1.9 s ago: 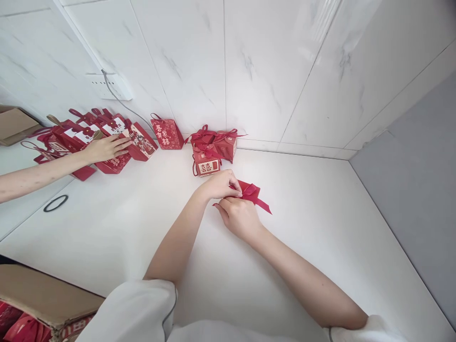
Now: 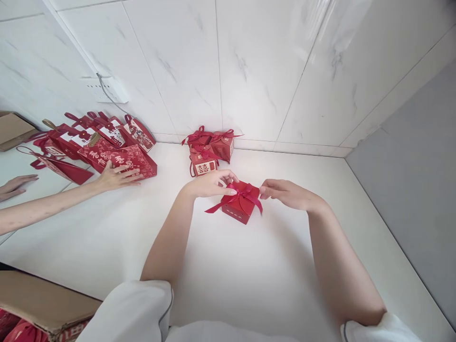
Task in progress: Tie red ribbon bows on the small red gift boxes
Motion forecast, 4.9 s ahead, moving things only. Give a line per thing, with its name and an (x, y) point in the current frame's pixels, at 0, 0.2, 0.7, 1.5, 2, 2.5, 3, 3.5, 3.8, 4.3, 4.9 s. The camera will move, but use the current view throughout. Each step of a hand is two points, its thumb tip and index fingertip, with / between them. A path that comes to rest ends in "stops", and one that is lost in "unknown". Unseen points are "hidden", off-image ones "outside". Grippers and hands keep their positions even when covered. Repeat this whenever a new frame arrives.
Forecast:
left hand: (237, 193)/(240, 185) (233, 193)/(234, 188) (236, 196)/(232, 198) (235, 197)/(223, 201) (234, 197)/(225, 202) (239, 197)/(226, 202) (246, 192)/(229, 198) (239, 204)/(227, 194) (248, 208)/(228, 194) (239, 207)/(229, 201) (240, 204)/(229, 205)
right hand: (262, 190)/(265, 198) (260, 176)/(253, 179) (249, 186)/(247, 194) (251, 194)/(255, 203) (255, 198)/(258, 207) (261, 194)/(265, 202) (242, 214)/(241, 210) (240, 221)/(237, 226) (241, 230)/(238, 232) (258, 201)/(246, 205) (261, 203)/(260, 204)

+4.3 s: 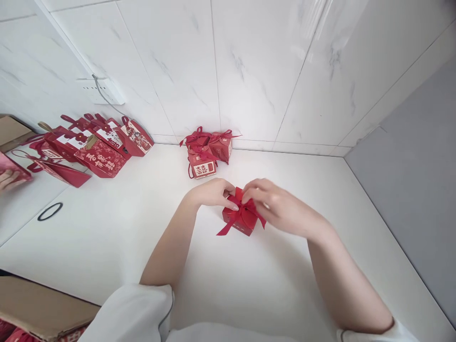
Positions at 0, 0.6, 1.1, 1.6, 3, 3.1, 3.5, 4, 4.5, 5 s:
small red gift box with ribbon bow: (241, 212) (241, 211) (241, 206) (241, 203) (240, 192) (241, 186) (244, 177) (250, 174) (255, 172) (254, 172)
left hand: (237, 209)/(227, 203) (239, 206)/(228, 207) (238, 196)/(239, 187) (237, 194)/(224, 198) (233, 204)/(240, 181) (233, 200)/(237, 175) (239, 184)/(237, 167) (276, 212)/(278, 199) (288, 227)/(291, 215) (286, 221)/(290, 215)
right hand: (256, 204)/(245, 208) (260, 205)/(258, 205) (256, 192)/(253, 186) (254, 190)/(267, 201) (237, 204)/(231, 208) (244, 205)/(240, 207) (250, 184)/(262, 156) unknown

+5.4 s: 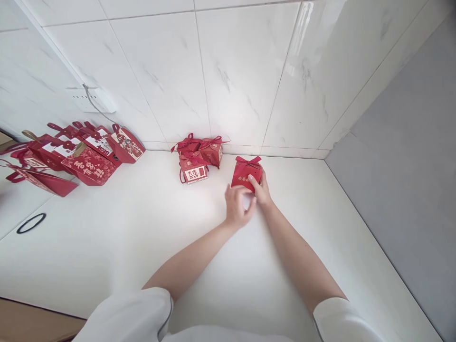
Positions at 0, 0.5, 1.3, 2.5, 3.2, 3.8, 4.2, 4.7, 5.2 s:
small red gift box with ribbon bow: (247, 176) (243, 176) (236, 183) (236, 181) (236, 181) (236, 181) (234, 178) (239, 178) (240, 178)
left hand: (254, 202)/(251, 194) (232, 181)/(232, 172) (227, 184)/(229, 177) (230, 182)/(226, 171) (228, 183)/(227, 172) (232, 183)/(228, 172) (229, 180)/(229, 175) (239, 191)/(230, 171) unknown
right hand: (250, 176)/(257, 164) (253, 175)/(248, 167) (241, 185)/(245, 170) (241, 184)/(248, 168) (241, 184)/(248, 168) (242, 183)/(248, 168) (251, 178)/(248, 169) (256, 178)/(252, 171) (251, 180)/(251, 169)

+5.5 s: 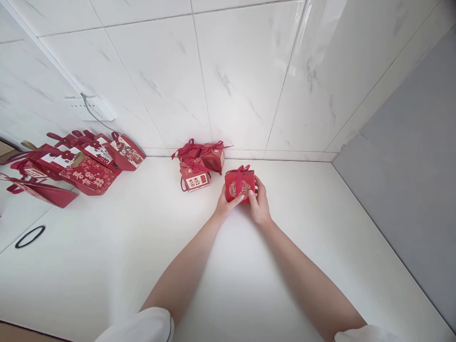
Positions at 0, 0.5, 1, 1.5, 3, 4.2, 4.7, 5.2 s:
left hand: (243, 195)/(236, 178) (232, 187)/(232, 177) (238, 194)/(231, 177) (236, 190)/(232, 177) (230, 186)/(232, 178) (231, 186)/(235, 180) (228, 185)/(231, 179) (223, 184)/(227, 179)
right hand: (249, 191)/(256, 176) (254, 189)/(250, 178) (245, 199)/(246, 183) (259, 193)/(269, 174) (246, 191)/(262, 174) (253, 190)/(254, 175) unknown

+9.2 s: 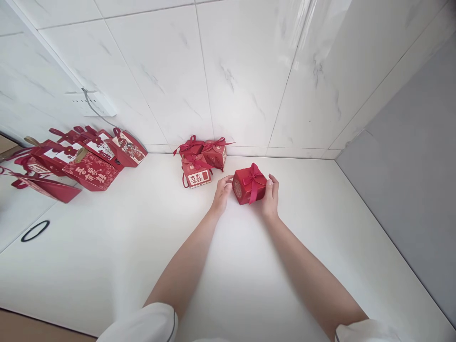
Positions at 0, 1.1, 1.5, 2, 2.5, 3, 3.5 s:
small red gift box with ribbon bow: (249, 185) (243, 183) (245, 185) (245, 186) (245, 186) (248, 189) (230, 189)
left hand: (232, 186)/(234, 177) (230, 182)/(234, 174) (232, 184)/(236, 176) (233, 184)/(237, 176) (232, 184)/(237, 176) (236, 187)/(239, 177) (200, 179)/(203, 172)
right hand: (270, 182)/(270, 175) (250, 187)/(256, 172) (259, 183)/(257, 173) (259, 183)/(257, 174) (260, 183)/(256, 173) (263, 181)/(261, 171) (271, 181)/(261, 173)

